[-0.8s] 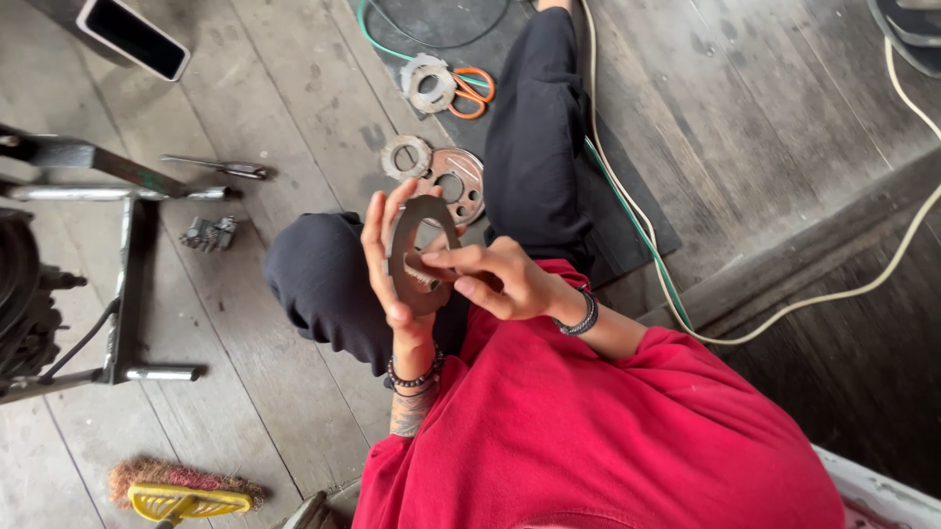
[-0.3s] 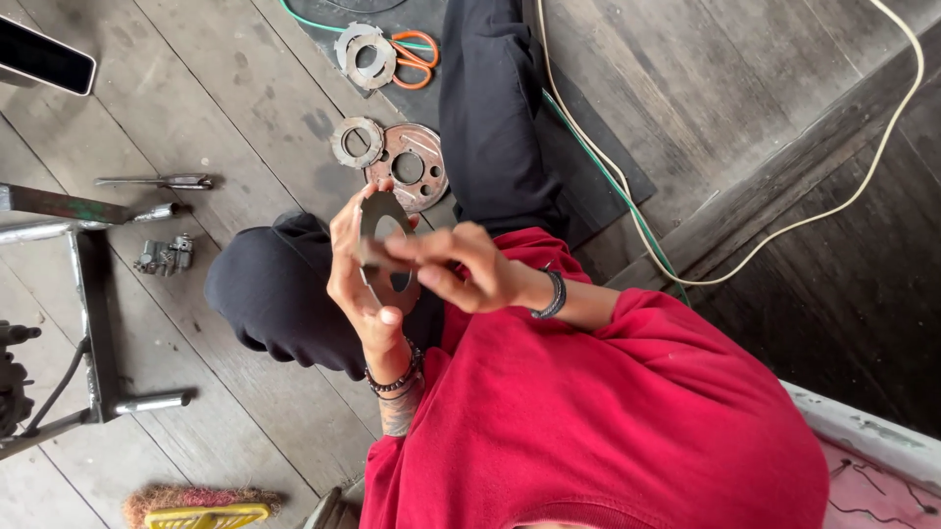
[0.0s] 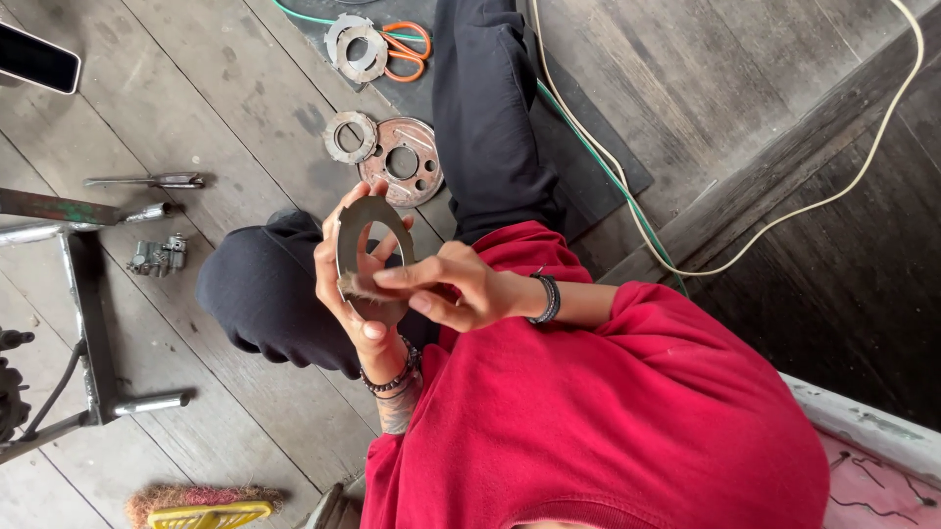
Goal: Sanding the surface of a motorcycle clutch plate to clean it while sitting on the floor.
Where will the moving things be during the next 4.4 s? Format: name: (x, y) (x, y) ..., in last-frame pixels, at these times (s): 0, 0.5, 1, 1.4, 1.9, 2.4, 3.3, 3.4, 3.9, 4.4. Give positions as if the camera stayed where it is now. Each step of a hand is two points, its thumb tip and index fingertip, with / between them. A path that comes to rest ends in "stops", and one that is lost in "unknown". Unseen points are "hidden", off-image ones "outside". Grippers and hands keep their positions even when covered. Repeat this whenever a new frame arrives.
dark metal clutch plate ring: (375, 260) (390, 263) (391, 254) (407, 253) (399, 247) (399, 251) (402, 236) (396, 241) (392, 242) (383, 250)
small brown piece of sandpaper: (369, 288) (388, 208) (384, 235) (398, 238) (394, 229) (387, 213) (382, 179) (376, 189) (379, 204) (377, 238)
left hand: (392, 336)/(373, 228) (419, 330)/(369, 214) (409, 339)/(371, 208) (447, 319)/(383, 209) (448, 315)/(371, 193) (448, 308)/(366, 197) (455, 301)/(356, 186) (449, 305)/(345, 183) (439, 303)/(360, 190) (422, 316)/(360, 191)
right hand: (412, 286)/(375, 261) (421, 235)/(389, 192) (425, 258)/(394, 223) (431, 231)/(399, 217) (414, 221)/(401, 216) (409, 229)/(399, 203) (413, 203)/(398, 171) (413, 214)/(398, 182) (412, 227)/(396, 198) (404, 237)/(390, 221)

